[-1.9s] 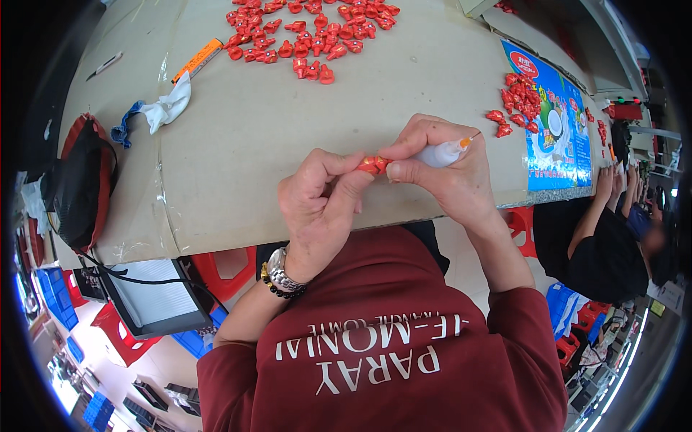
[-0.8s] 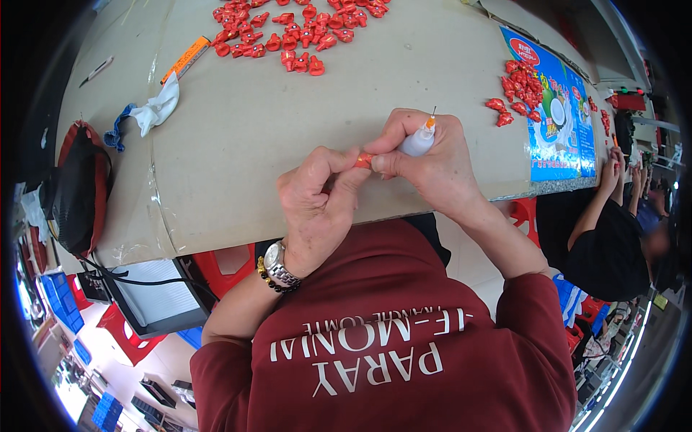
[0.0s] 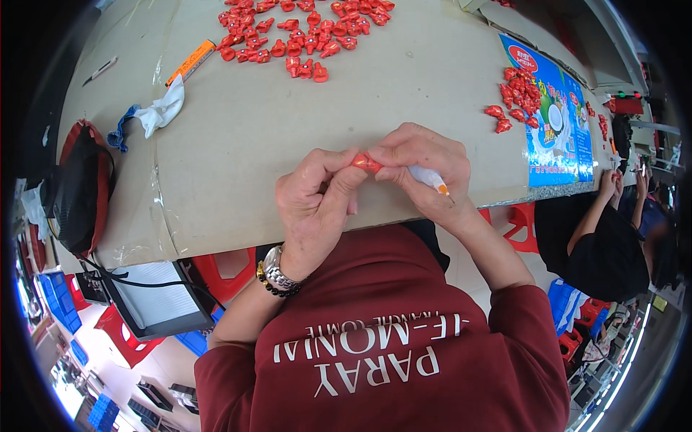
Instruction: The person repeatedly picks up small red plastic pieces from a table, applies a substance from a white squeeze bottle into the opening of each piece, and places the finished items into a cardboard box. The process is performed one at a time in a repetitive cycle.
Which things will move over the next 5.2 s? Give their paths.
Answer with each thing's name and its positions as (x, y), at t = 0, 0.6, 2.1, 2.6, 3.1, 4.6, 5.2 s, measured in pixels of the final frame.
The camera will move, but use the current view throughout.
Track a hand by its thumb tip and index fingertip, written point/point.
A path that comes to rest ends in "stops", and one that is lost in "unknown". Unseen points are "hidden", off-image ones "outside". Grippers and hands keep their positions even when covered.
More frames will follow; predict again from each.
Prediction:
white squeeze glue bottle: (427, 176) (427, 189) (460, 130) (444, 144) (410, 149) (357, 154) (328, 136)
red foil packet: hidden hidden hidden (490, 152) (490, 152) (490, 152) (474, 150)
joined red plastic piece: (367, 163) (367, 170) hidden (476, 96) stops
small red plastic piece: hidden hidden (349, 144) (343, 143) (321, 144) (334, 188) (308, 165)
left hand: (358, 168)/(359, 161) (360, 173)/(365, 163) (355, 155)/(354, 122) (331, 143)/(352, 144) (310, 143)/(338, 146) (327, 186)/(337, 176) (308, 163)/(322, 154)
right hand: (376, 172)/(377, 156) (377, 178)/(377, 162) (445, 142)/(453, 112) (442, 158)/(459, 140) (421, 161)/(433, 145) (354, 175)/(369, 141) (524, 190)/(506, 155)

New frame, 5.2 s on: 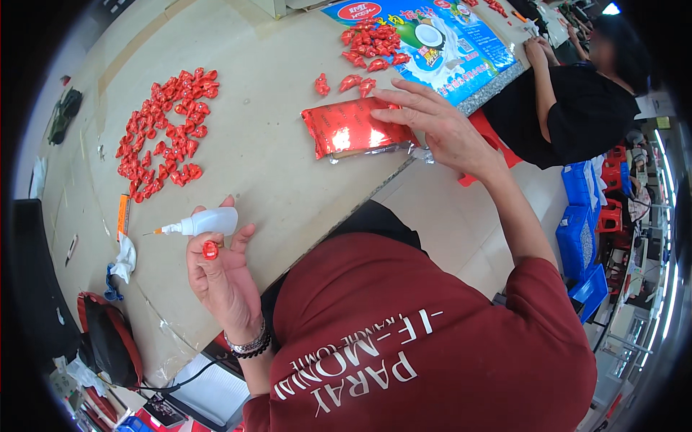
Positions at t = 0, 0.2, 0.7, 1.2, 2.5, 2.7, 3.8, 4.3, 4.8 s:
white squeeze glue bottle: (210, 222) (210, 225) (218, 222) (224, 208) (231, 207) (230, 209) (226, 224) (249, 186) (269, 97)
red foil packet: (358, 129) (354, 128) (355, 127) (364, 102) hidden hidden hidden hidden hidden
small red plastic piece: (210, 251) (210, 253) (219, 248) (233, 231) (251, 220) (245, 223) (230, 251) (250, 226) (232, 180)
left hand: (207, 250)/(216, 236) (206, 254)/(215, 238) (213, 248)/(223, 235) (229, 231)/(238, 227) (246, 220)/(251, 213) (243, 226)/(246, 220) (227, 253)/(232, 242) (249, 226)/(258, 219) (234, 184)/(241, 174)
right hand: (431, 125)/(379, 112) (420, 138)/(372, 120) (408, 148)/(386, 125) (412, 118)/(401, 96) unknown

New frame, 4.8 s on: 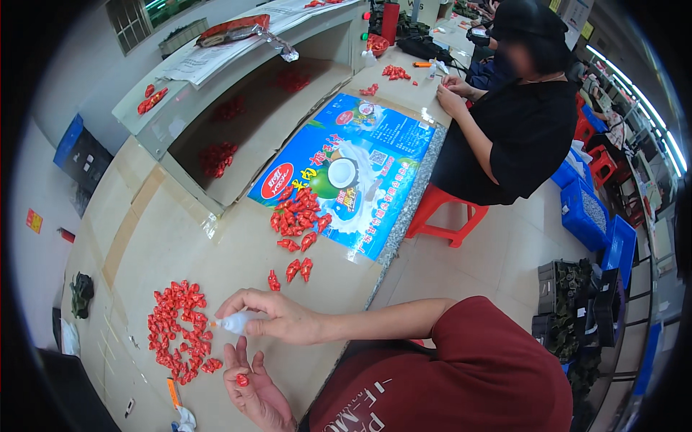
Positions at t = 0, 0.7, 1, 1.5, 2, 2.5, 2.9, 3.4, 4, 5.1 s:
white squeeze glue bottle: (239, 322) (259, 322) (260, 323) (253, 330) (258, 336) (260, 340) (259, 341) (260, 339) (260, 341) (262, 335)
small red plastic piece: (242, 380) (253, 368) (251, 369) (243, 359) (248, 361) stops
left hand: (244, 384)/(246, 373) (251, 376)/(253, 364) (243, 374)/(252, 364) (234, 363)/(248, 356) (236, 363)/(250, 356) stops
right hand: (243, 332)/(229, 320) (263, 335)/(250, 313) (265, 331)/(254, 312) (254, 329)/(252, 315) (261, 337)/(255, 329) (262, 340)/(256, 333) (262, 342)/(255, 336) (262, 340)/(257, 334) (262, 343)/(257, 335) (265, 335)/(260, 330)

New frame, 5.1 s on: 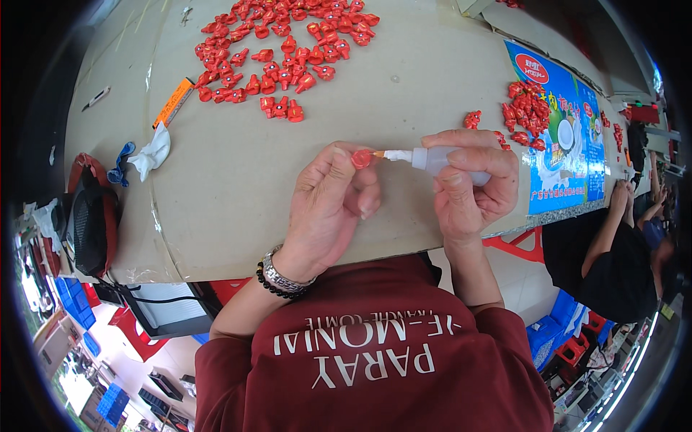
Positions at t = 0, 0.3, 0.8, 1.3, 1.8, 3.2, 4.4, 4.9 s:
white squeeze glue bottle: (444, 161) (442, 161) (448, 160) (452, 162) (455, 161) outside (475, 117) (446, 134)
small red plastic piece: (362, 159) (362, 158) (363, 158) (361, 157) (360, 156) (296, 163) (308, 135) (337, 149)
small red plastic piece: hidden hidden hidden hidden hidden hidden (411, 109) (381, 132)
left hand: (340, 143)/(371, 159) (341, 147)/(368, 160) (341, 148)/(366, 157) (346, 154)/(361, 148) (347, 158)/(355, 147) (285, 172)/(296, 154) (289, 135)/(310, 127) (313, 146)/(341, 140)
right hand: (445, 164)/(458, 157) (441, 163)/(454, 155) (446, 164)/(462, 156) (453, 164)/(468, 160) (460, 164)/(476, 157) (491, 4)/(507, 5) (423, 116)/(421, 104) (391, 130)/(391, 119)

